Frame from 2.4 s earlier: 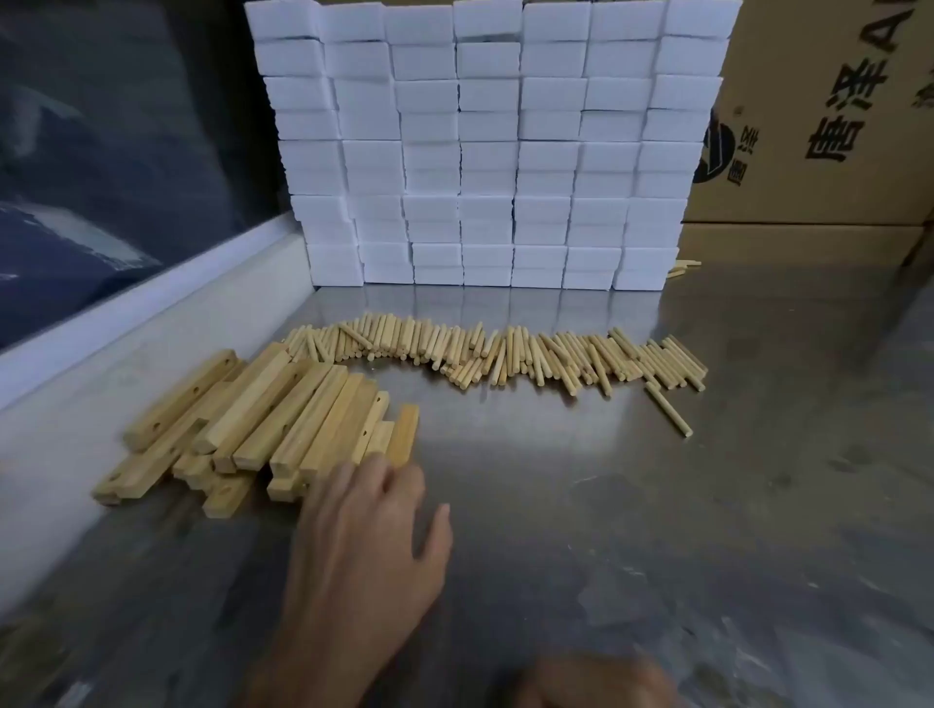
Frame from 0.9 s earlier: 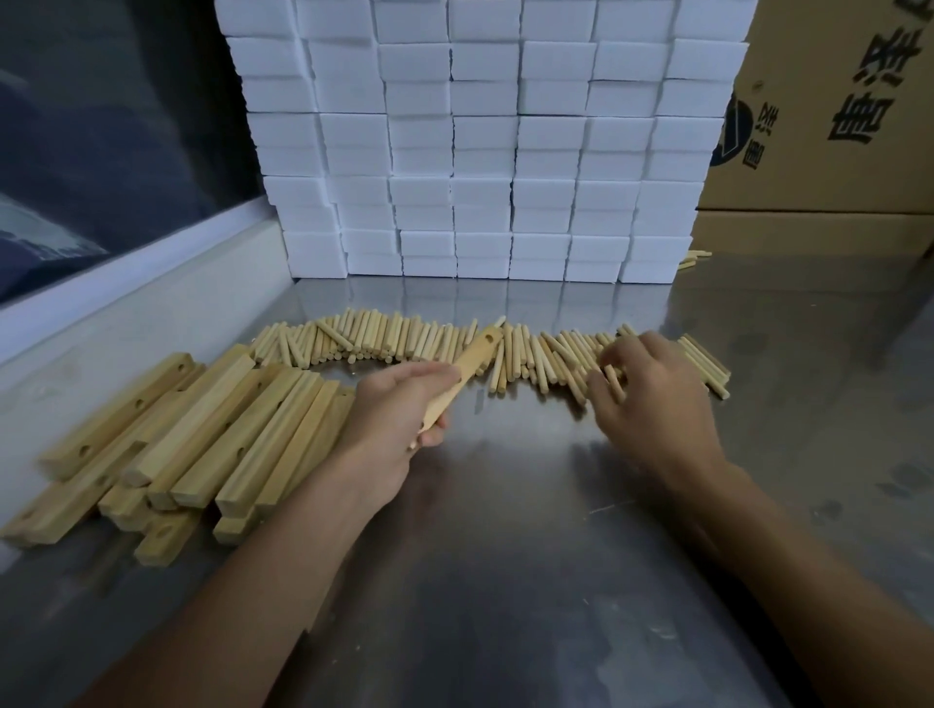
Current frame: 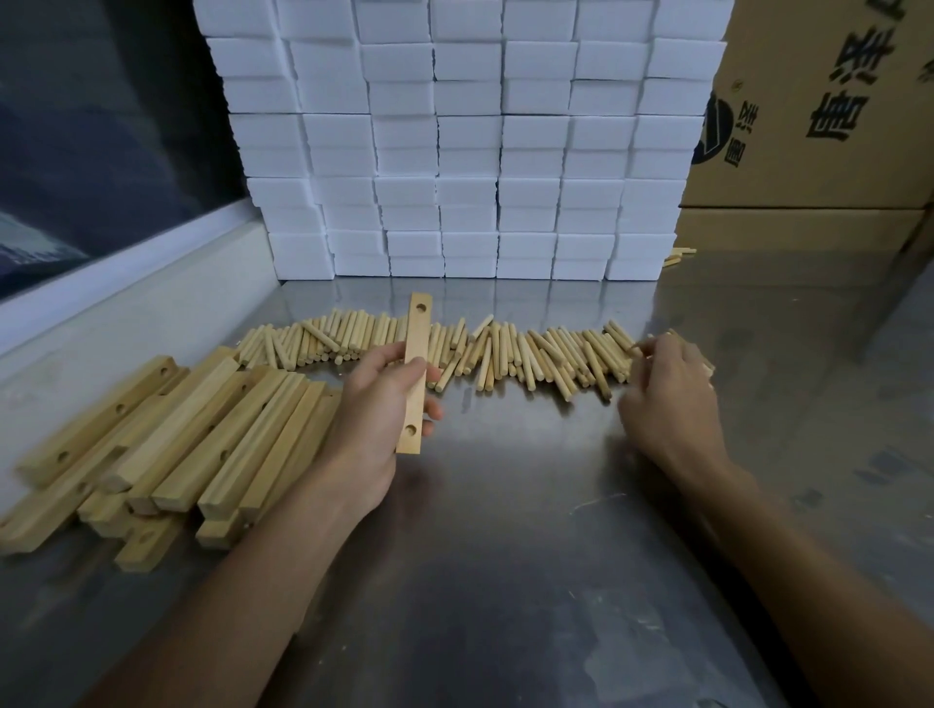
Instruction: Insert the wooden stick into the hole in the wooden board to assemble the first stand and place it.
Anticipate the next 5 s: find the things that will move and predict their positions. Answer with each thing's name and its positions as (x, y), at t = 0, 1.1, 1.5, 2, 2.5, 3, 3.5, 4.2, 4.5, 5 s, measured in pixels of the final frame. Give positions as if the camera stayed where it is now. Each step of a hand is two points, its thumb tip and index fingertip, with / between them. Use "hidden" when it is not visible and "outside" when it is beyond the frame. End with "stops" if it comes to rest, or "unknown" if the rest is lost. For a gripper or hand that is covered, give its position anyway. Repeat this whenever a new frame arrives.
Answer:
wooden board with holes: (414, 374) (431, 390) (430, 391) (453, 402) (468, 410) (471, 407) (467, 440) (444, 408) (439, 411) (442, 428)
round wooden stick: hidden (561, 362) (561, 351) (558, 373) (549, 380) (554, 387) (546, 366) (469, 312) (470, 318) (489, 337)
left hand: (417, 363)/(425, 346) (441, 358)/(441, 364) (442, 358)/(442, 363) (476, 376)/(473, 347) (496, 393)/(494, 345) (501, 404)/(502, 350) (495, 404)/(502, 402) (450, 346)/(479, 377) (444, 354)/(471, 382) (450, 357)/(472, 395)
right hand: (632, 364)/(634, 354) (567, 348)/(580, 360) (557, 373)/(559, 317) (541, 366)/(534, 343) (527, 372)/(522, 354) (530, 377)/(534, 370) (531, 373)/(516, 369) (452, 322)/(465, 333) (457, 331)/(455, 340) (465, 346)/(478, 364)

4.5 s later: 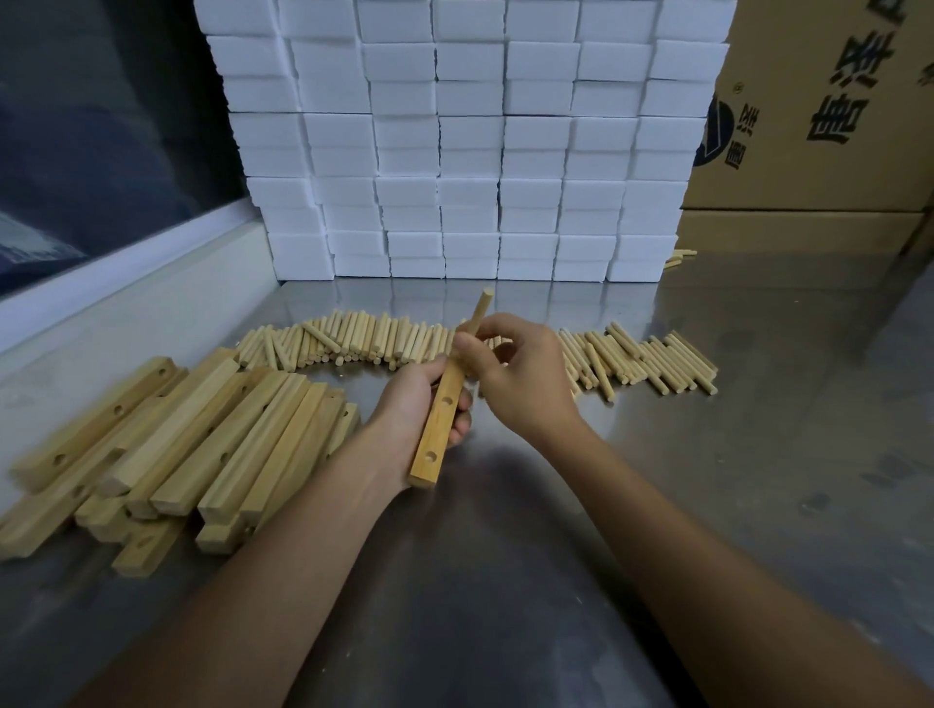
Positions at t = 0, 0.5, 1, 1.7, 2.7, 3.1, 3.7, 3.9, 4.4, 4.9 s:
wooden board with holes: (442, 413) (445, 430) (443, 438) (446, 431) (431, 416) (430, 418) (430, 418) (428, 415) (431, 402) (437, 405)
round wooden stick: (476, 318) (496, 338) (516, 373) (502, 347) (455, 317) stops
round wooden stick: hidden hidden hidden hidden hidden (528, 354) (546, 333) (551, 352) (541, 350) (492, 358)
left hand: (447, 355)/(475, 384) (453, 358)/(476, 397) (455, 354)/(476, 379) (452, 353)/(481, 385) (433, 359)/(466, 371) (431, 359)/(467, 371) (431, 360)/(466, 370) (429, 364)/(464, 367) (430, 353)/(459, 367) (441, 366)/(476, 376)
right hand: (460, 331)/(459, 341) (469, 347)/(481, 365) (478, 378)/(483, 372) (470, 357)/(473, 359) (524, 374)/(549, 399) (550, 360)/(550, 368) (538, 325)/(526, 336) (529, 351)/(531, 345) (521, 343)/(509, 357) (480, 354)/(468, 368)

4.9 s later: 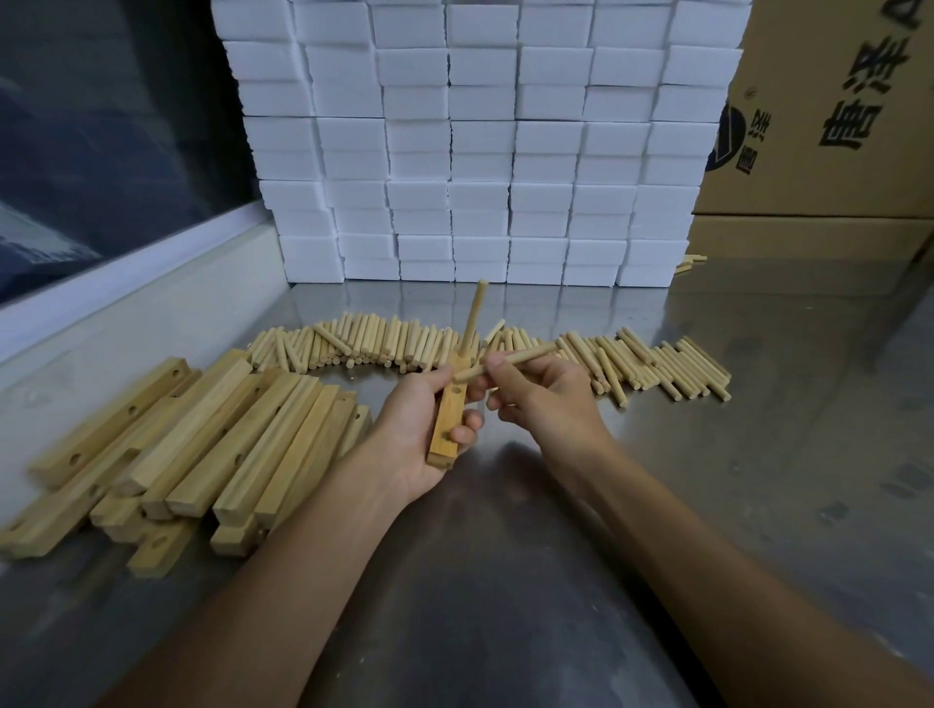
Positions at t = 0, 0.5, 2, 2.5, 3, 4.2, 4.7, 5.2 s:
wooden board with holes: (450, 409) (448, 417) (450, 429) (450, 427) (438, 412) stops
round wooden stick: (473, 317) (481, 330) (482, 334) (482, 331) (454, 313) stops
round wooden stick: (505, 362) (499, 377) (467, 362) (466, 361) (451, 348) stops
round wooden stick: hidden hidden hidden hidden hidden (545, 365) (533, 350) (519, 357)
left hand: (453, 370)/(488, 379) (451, 379)/(484, 384) (452, 408)/(489, 405) (455, 400)/(496, 393) (441, 380)/(469, 383) stops
right hand: (493, 358)/(481, 372) (475, 385)/(471, 383) (449, 394)/(463, 400) (448, 396)/(454, 395) (554, 386)/(573, 381) (519, 340)/(557, 396) (526, 357)/(516, 364) (507, 354)/(513, 354)

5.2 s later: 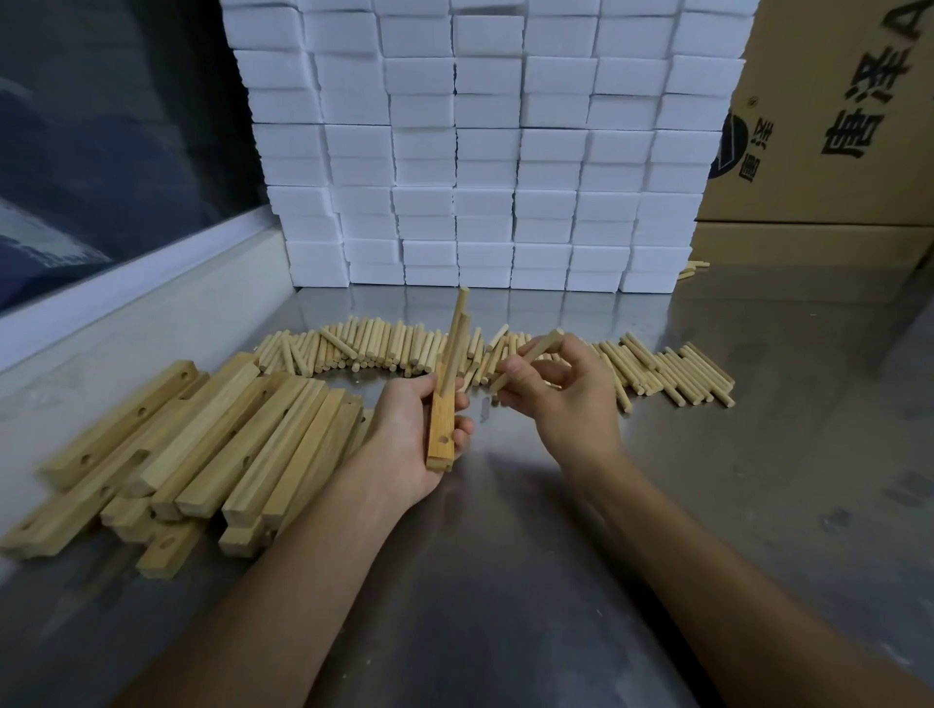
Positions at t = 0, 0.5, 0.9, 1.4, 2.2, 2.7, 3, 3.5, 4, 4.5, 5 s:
wooden board with holes: (442, 418) (438, 417) (437, 420) (436, 421) (437, 424) (436, 417) (417, 408) (425, 387) (461, 334) (454, 296) (449, 288)
round wooden stick: (460, 317) (445, 318) (448, 321) (447, 323) (447, 324) (436, 322) (409, 327) (385, 321) (422, 282) (421, 264) (419, 258)
round wooden stick: (457, 352) (444, 351) (448, 355) (444, 351) (444, 351) (439, 350) (429, 351) (433, 337) (474, 289) (456, 264) (453, 259)
round wooden stick: (524, 362) (471, 388) (460, 389) (444, 391) (441, 390) (444, 381) (453, 386) (490, 355) (522, 300) (491, 262) (483, 260)
left hand: (442, 380)/(472, 385) (442, 384)/(485, 373) (443, 380)/(484, 376) (435, 388)/(478, 391) (437, 394)/(479, 398) (430, 385)/(467, 387) (414, 376)/(444, 385) (409, 375)/(430, 372) (436, 371)/(440, 361) (459, 367)/(471, 368) (449, 367)/(465, 360)
right hand: (512, 358)/(518, 359) (466, 389)/(461, 381) (452, 394)/(447, 384) (419, 410)/(446, 408) (421, 422)/(438, 416) (417, 427)/(438, 418) (419, 443)/(433, 425) (470, 402)/(479, 400) (506, 337)/(510, 333) (487, 294)/(492, 297) (481, 286)/(485, 291)

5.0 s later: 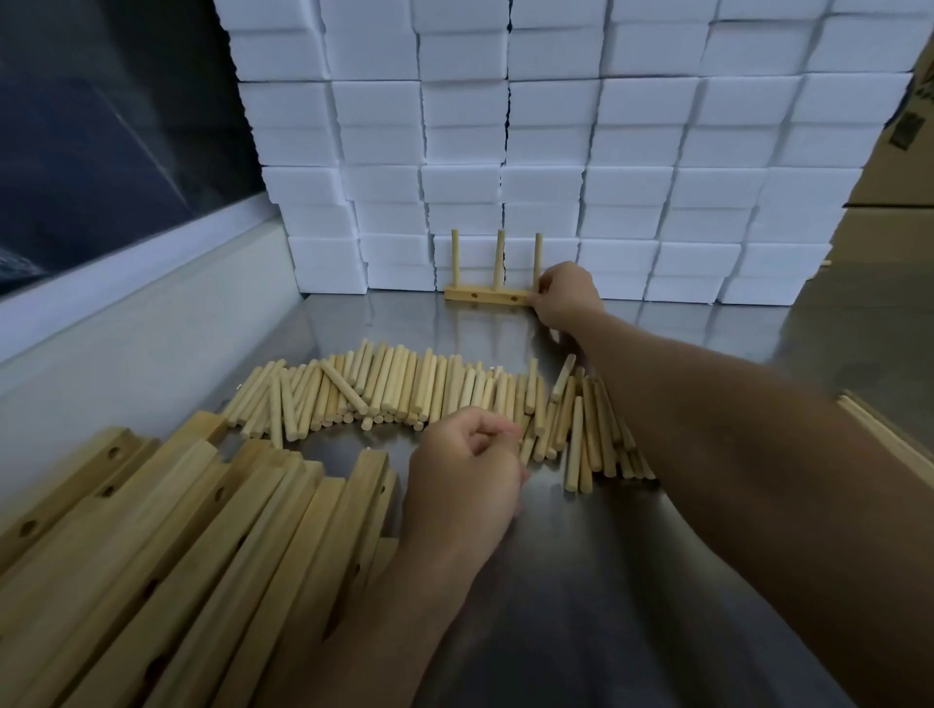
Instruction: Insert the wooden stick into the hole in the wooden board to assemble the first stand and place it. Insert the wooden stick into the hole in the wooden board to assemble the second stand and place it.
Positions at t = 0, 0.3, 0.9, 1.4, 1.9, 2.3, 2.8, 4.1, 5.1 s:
wooden board with holes: (492, 296) (489, 296) (508, 310) stops
wooden board with holes: (330, 562) (330, 562) (330, 562) (331, 540) (357, 503) (481, 439) (494, 459) (493, 465) (520, 474)
left hand: (502, 435)/(526, 429) (498, 434)/(525, 428) (514, 400)/(546, 410) (405, 494)/(344, 443) (402, 399)/(369, 418) (527, 378)/(551, 401) (513, 400)/(536, 406) (508, 449)/(538, 409) (560, 449)/(569, 406)
right hand: (534, 295)/(538, 301) (541, 294)/(548, 290) (618, 310)/(615, 324) (671, 425)/(669, 428) (657, 428)/(655, 431) (652, 431)/(648, 438) (636, 450)/(633, 457) (686, 452)/(688, 463) (682, 414)/(684, 424)

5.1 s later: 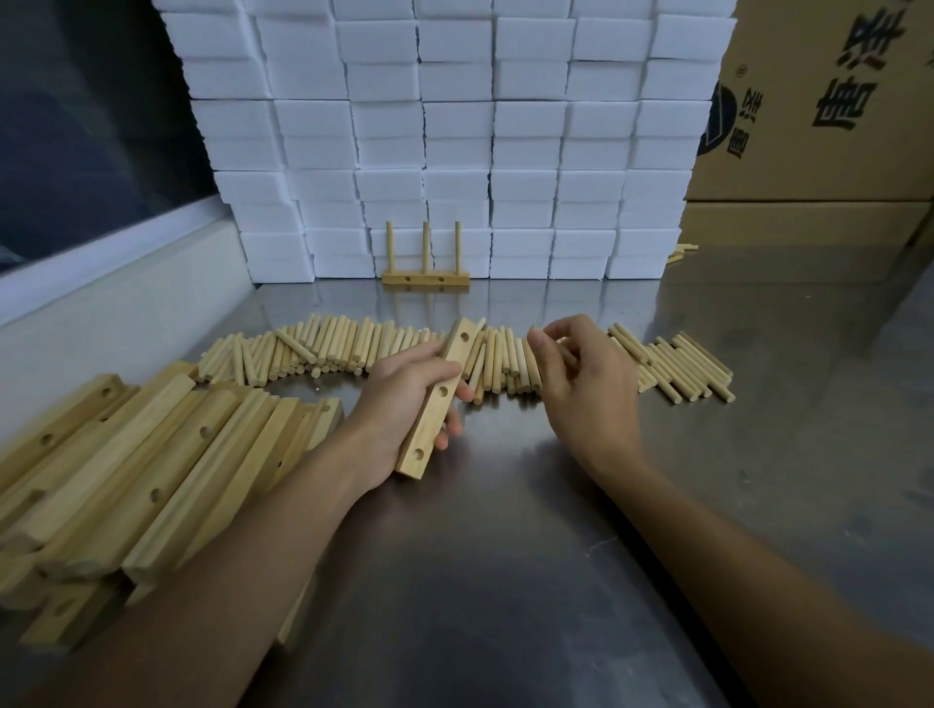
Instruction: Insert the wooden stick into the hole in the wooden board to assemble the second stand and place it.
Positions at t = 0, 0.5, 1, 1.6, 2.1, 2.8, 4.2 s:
round wooden stick: (566, 350) (576, 331) (545, 345) (554, 344) (514, 348) (510, 356) (508, 364)
left hand: (457, 367)/(466, 340) (458, 367)/(469, 344) (455, 366)/(469, 343) (456, 366)/(470, 342) (473, 369)/(486, 343) (476, 373)/(478, 330) (471, 381)/(480, 343)
right hand: (533, 331)/(541, 343) (564, 326)/(570, 316) (540, 338)/(560, 353) (522, 332)/(552, 361) (512, 351)/(516, 344) (513, 357)/(510, 347) (510, 358)/(526, 389)

